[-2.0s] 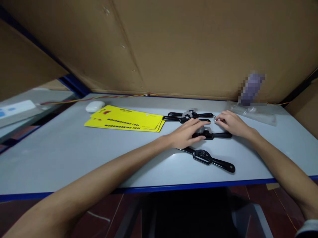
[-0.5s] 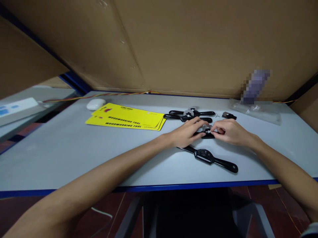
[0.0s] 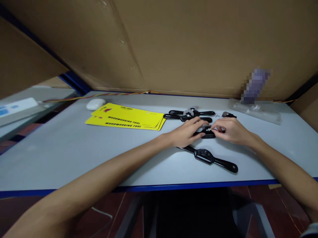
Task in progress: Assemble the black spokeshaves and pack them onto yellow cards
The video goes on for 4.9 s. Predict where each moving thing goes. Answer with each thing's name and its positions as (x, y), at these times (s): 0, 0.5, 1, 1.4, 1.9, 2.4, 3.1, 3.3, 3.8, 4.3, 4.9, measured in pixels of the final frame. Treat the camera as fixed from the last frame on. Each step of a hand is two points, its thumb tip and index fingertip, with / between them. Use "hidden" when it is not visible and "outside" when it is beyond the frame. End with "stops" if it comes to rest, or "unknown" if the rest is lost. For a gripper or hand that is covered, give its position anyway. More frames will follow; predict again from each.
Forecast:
right hand: (214, 129)/(212, 132) (213, 132)/(213, 135) (213, 132)/(213, 135) (211, 134)/(213, 138) (209, 133)/(208, 133) (210, 132)/(212, 135) (209, 131)/(211, 133) (210, 130)/(212, 133) (208, 135)/(211, 138) (209, 133)/(208, 133) (210, 133)/(205, 134)

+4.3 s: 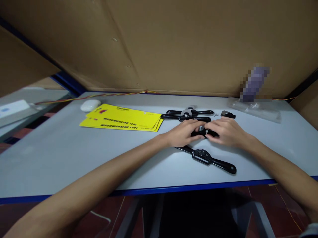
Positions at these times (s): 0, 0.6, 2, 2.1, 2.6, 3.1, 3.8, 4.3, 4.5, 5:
right hand: (207, 132)/(206, 132) (208, 133)/(204, 134) (214, 128)/(211, 130) (213, 129)/(209, 131) (210, 133)/(213, 137) (213, 130)/(215, 134) (212, 132)/(216, 136) (212, 131)/(211, 132) (212, 131)/(205, 130) (215, 127)/(207, 129)

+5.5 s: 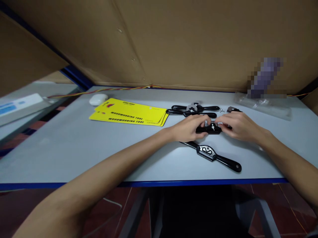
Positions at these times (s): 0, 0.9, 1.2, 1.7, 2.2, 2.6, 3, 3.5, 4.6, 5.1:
left hand: (206, 133)/(207, 128) (206, 133)/(211, 122) (206, 133)/(211, 123) (207, 133)/(213, 120) (207, 133)/(214, 120) (207, 133)/(214, 120) (207, 133)/(213, 121) stops
right hand: (221, 124)/(216, 126) (217, 128)/(212, 128) (218, 127)/(216, 130) (216, 131)/(217, 135) (216, 128)/(213, 127) (214, 127)/(216, 128) (214, 126)/(215, 130) (220, 125)/(208, 128) (212, 126)/(217, 130) (218, 124)/(219, 127)

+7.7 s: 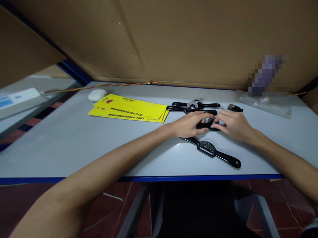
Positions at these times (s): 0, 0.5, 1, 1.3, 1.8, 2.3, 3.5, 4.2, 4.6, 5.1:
black spokeshave: (209, 126) (208, 125) (208, 125) (208, 125) (210, 125) (202, 115) stops
black spokeshave: (207, 149) (207, 149) (207, 149) (207, 149) (207, 149) (207, 149) (212, 132) stops
dark metal spokeshave blade: (235, 108) (235, 108) (235, 108) (235, 108) (235, 108) (235, 108) (230, 109) (211, 128) (210, 128) (212, 127)
left hand: (208, 130)/(213, 120) (208, 129)/(213, 120) (207, 129)/(214, 118) (206, 128)/(212, 118) (205, 127)/(211, 117) (197, 119)/(202, 111) (209, 121)/(205, 127) (204, 125)/(203, 127) (206, 135)/(205, 126) (207, 133)/(206, 126)
right hand: (211, 124)/(215, 124) (214, 124)/(215, 123) (212, 124)/(214, 126) (212, 123)/(213, 126) (224, 109)/(226, 113) (233, 111)/(233, 106) (224, 112)/(221, 110) (216, 124)/(209, 126) (213, 127)/(206, 129) (218, 119)/(209, 118)

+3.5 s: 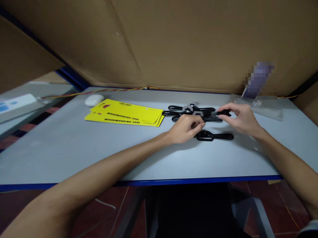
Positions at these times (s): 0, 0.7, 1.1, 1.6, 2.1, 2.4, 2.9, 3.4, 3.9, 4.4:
dark metal spokeshave blade: (223, 113) (205, 131) (204, 131) (207, 130) (206, 131) (206, 131) (205, 131) (205, 131) (203, 131) (201, 131)
small silver screw: (217, 111) (217, 111) (217, 111) (218, 111) (218, 111) (221, 108) (206, 133) stops
left hand: (204, 124)/(201, 130) (199, 129)/(198, 130) (201, 138)/(201, 130) stops
right hand: (218, 116)/(216, 113) (211, 127)/(205, 129) (208, 131)/(200, 132) (212, 122)/(204, 121) (222, 114)/(215, 113) (223, 110)/(219, 112) (211, 132)/(210, 135) (210, 132)/(211, 135) (207, 134)/(204, 139) (207, 135)/(202, 135)

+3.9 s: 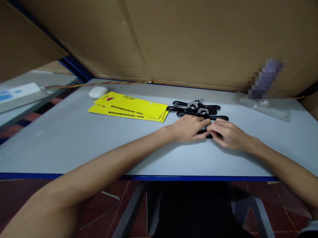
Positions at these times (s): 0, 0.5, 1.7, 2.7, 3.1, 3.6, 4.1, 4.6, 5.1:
right hand: (212, 132)/(209, 137) (212, 133)/(206, 132) (210, 135)/(213, 140) (217, 134)/(213, 138) (218, 133)/(208, 134) (219, 132)/(214, 134) (217, 136)/(210, 139) (216, 131)/(207, 131) (209, 129)/(214, 133)

